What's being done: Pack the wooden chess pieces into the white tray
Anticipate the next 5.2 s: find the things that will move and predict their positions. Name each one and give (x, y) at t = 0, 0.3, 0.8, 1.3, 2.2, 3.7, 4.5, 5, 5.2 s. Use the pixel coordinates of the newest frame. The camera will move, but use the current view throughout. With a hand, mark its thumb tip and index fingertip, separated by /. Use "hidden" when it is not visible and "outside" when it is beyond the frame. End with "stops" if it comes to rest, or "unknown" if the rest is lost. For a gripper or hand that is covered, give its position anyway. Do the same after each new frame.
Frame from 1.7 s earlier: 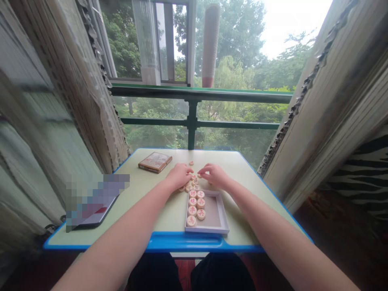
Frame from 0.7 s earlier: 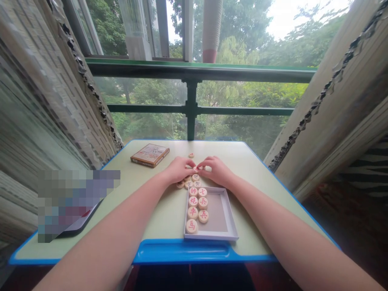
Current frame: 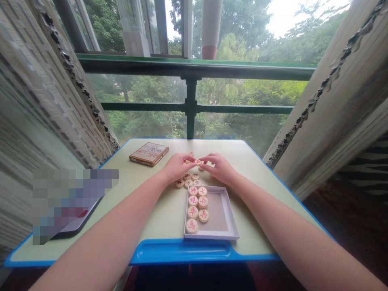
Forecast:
round wooden chess piece with red character: (198, 162) (199, 162) (199, 165) (201, 168) (205, 200) (202, 205) (202, 211) stops
left hand: (198, 163)/(196, 162) (197, 164)/(197, 162) (200, 166)/(198, 164) (200, 171)/(199, 165) (203, 213)/(203, 202) (201, 211)/(201, 214) (203, 210)/(201, 216) (193, 196)/(197, 200) (184, 173)/(187, 172)
right hand: (200, 165)/(197, 161) (200, 165)/(198, 161) (200, 167)/(201, 164) (200, 169)/(203, 167) (206, 213)/(210, 207) (202, 221)/(207, 212) (202, 221)/(206, 215) (206, 212)/(209, 212) (213, 193)/(214, 198)

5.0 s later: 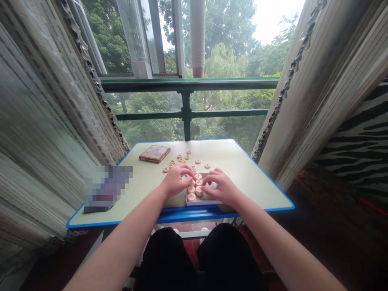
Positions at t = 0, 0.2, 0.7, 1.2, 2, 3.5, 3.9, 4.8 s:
round wooden chess piece with red character: hidden hidden (184, 154) (184, 154) (186, 160) (195, 158) (202, 189) (199, 197)
left hand: (192, 177)/(195, 181) (184, 163)/(186, 163) (181, 156)/(182, 158) (182, 160)/(183, 162) (185, 163)/(186, 164) (196, 162)/(194, 160) (200, 192)/(200, 186) (195, 205)/(199, 198)
right hand: (201, 187)/(203, 187) (205, 173)/(206, 177) (190, 161)/(187, 160) (188, 162)/(189, 162) (188, 163)/(188, 163) (198, 163)/(196, 160) (204, 192)/(202, 186) (201, 200)/(200, 193)

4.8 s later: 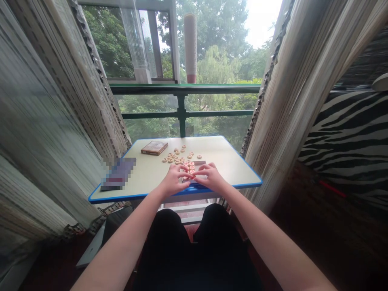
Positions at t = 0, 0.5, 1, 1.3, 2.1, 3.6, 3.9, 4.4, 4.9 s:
left hand: (189, 182)/(192, 178) (187, 177)/(189, 173) (187, 177)/(188, 174) (184, 176)/(186, 177) (178, 145)/(182, 144) (180, 145)/(180, 144) (181, 145)/(181, 144) (181, 143)/(181, 142) (187, 144)/(186, 143)
right hand: (194, 178)/(193, 175) (197, 177)/(197, 178) (197, 177)/(196, 179) (197, 178)/(196, 179) (188, 146)/(185, 145) (183, 147)/(181, 142) (183, 146)/(182, 143) (182, 143)/(182, 142) (187, 143)/(188, 143)

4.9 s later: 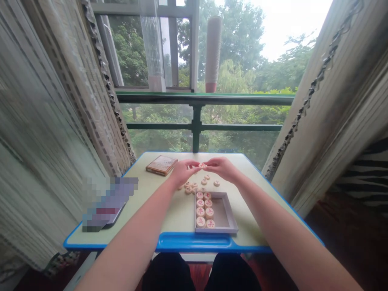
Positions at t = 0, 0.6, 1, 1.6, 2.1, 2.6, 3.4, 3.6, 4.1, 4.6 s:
round wooden chess piece with red character: (202, 165) (211, 206) (213, 223) stops
left hand: (203, 168)/(202, 165) (207, 208)/(209, 205) (200, 216)/(205, 215) (206, 223)/(212, 220) (210, 230)/(217, 229) (209, 227)/(213, 230) (209, 228)/(216, 224) (208, 227)/(216, 222) (208, 226)/(213, 225) (207, 224)/(211, 222)
right hand: (204, 168)/(204, 167) (216, 212)/(215, 205) (216, 226)/(213, 216) (216, 228)/(211, 217) (216, 228)/(211, 219) (218, 228)/(214, 224) (219, 228)/(217, 229) (219, 228)/(217, 228) (218, 225)/(216, 225) (218, 224)/(216, 224)

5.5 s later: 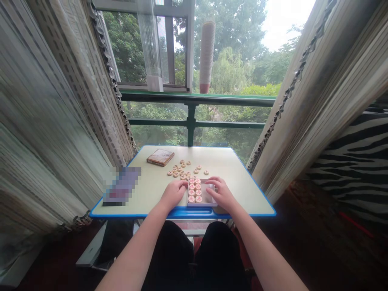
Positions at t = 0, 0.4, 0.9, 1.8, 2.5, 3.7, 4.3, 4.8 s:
left hand: (184, 186)/(190, 184) (184, 186)/(190, 184) (178, 183)/(180, 187) (177, 166)/(181, 162) (177, 167)/(183, 162) (178, 171)/(177, 169) (181, 176)/(180, 171) (183, 174)/(180, 170)
right hand: (208, 188)/(205, 184) (209, 186)/(206, 182) (204, 189)/(202, 188) (198, 171)/(196, 171) (197, 170)/(194, 171) (200, 170)/(198, 167) stops

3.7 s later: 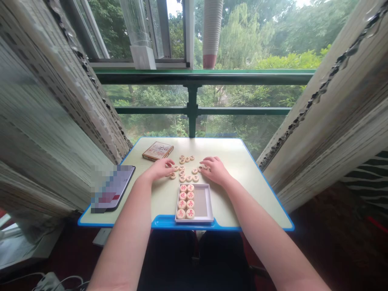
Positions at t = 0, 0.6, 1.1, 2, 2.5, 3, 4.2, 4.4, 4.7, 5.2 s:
left hand: (176, 171)/(175, 167) (180, 177)/(178, 170) (182, 175)/(179, 169) (187, 167)/(188, 167) (181, 162)/(189, 160) (189, 167)/(189, 165) (181, 157)/(184, 156) (181, 158)/(184, 159) (177, 162)/(180, 161) (182, 172)/(176, 169)
right hand: (202, 169)/(200, 165) (200, 171)/(196, 167) (202, 171)/(197, 167) (199, 172)/(197, 168) (203, 167)/(199, 166) (198, 171)/(194, 170) (206, 169)/(201, 166) (209, 171)/(202, 166) (207, 169)/(199, 167) (207, 168)/(199, 166)

